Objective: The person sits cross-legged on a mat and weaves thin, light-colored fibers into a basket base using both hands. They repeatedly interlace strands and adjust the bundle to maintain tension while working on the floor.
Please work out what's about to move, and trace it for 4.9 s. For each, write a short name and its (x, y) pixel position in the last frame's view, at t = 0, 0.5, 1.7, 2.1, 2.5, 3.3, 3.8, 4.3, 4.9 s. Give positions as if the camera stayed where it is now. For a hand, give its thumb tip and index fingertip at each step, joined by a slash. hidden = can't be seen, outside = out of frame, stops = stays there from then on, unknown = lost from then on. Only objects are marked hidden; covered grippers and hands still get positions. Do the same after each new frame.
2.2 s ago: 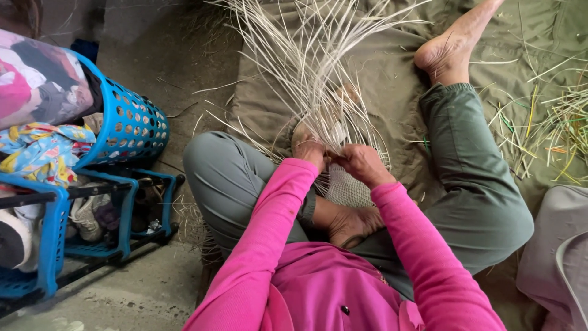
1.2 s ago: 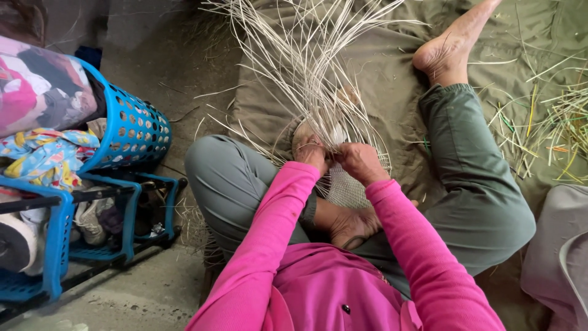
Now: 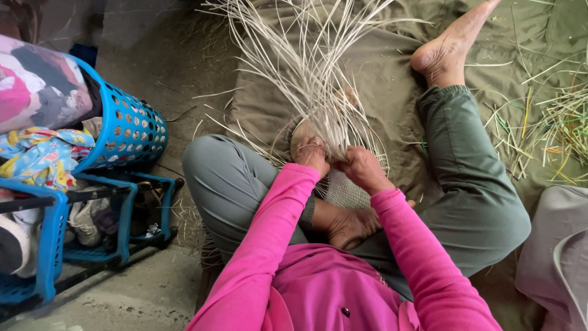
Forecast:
left hand: (328, 162)/(319, 155) (337, 159)/(327, 155) (335, 162)/(325, 161) (337, 165)/(331, 163) (336, 164)/(326, 163) (333, 165)/(328, 165) (332, 162)/(326, 162) (337, 165)/(331, 162) (338, 165)/(332, 162)
right hand: (333, 166)/(345, 165) (333, 153)/(345, 156) (339, 167)/(351, 167) (332, 147)/(340, 147) (340, 162)/(350, 162) (341, 162)/(351, 164) (341, 164)/(345, 162) (342, 153)/(353, 156) (343, 159)/(352, 160)

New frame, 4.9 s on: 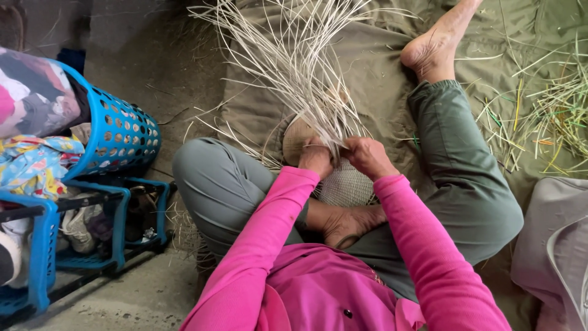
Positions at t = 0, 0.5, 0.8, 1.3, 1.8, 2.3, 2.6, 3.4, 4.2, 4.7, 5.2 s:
left hand: (333, 161)/(327, 159) (336, 158)/(326, 161) (335, 160)/(330, 160) (336, 160)/(330, 160) (334, 162)/(329, 162) (341, 163)/(336, 161) (337, 161)/(332, 161) (340, 160)/(334, 162) (338, 165)/(336, 162) stops
right hand: (338, 155)/(347, 155) (343, 167)/(350, 164) (339, 149)/(350, 151) (347, 162)/(356, 161) (348, 161)/(354, 159) (346, 148)/(352, 147) (348, 165)/(355, 162) (352, 168)/(356, 164) (353, 158)/(362, 156) (353, 163)/(362, 160) (352, 150)/(357, 149)

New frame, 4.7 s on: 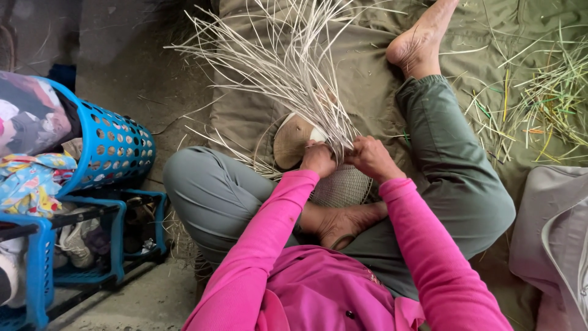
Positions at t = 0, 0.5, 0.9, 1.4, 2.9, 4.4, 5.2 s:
right hand: (345, 160)/(354, 156) (343, 147)/(348, 146) (347, 156)/(351, 156) (347, 159)/(354, 155) (353, 160)/(355, 157) (354, 151)/(364, 149) (357, 150)/(364, 148)

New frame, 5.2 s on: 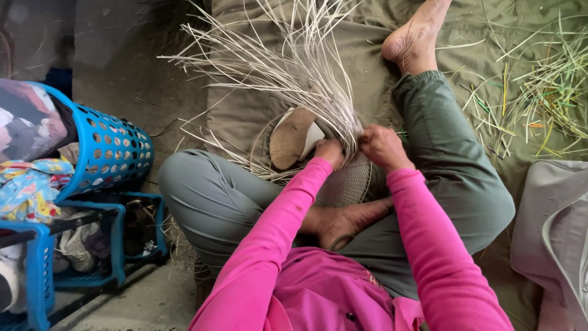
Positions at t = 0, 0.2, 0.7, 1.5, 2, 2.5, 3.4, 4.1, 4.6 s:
right hand: (355, 146)/(362, 144) (354, 142)/(357, 140) (362, 149)/(360, 150) (363, 143)/(363, 146) (366, 155)/(366, 154) (362, 148)/(365, 147) (365, 139)/(368, 141) (366, 136)/(368, 140) (365, 148)/(364, 150)

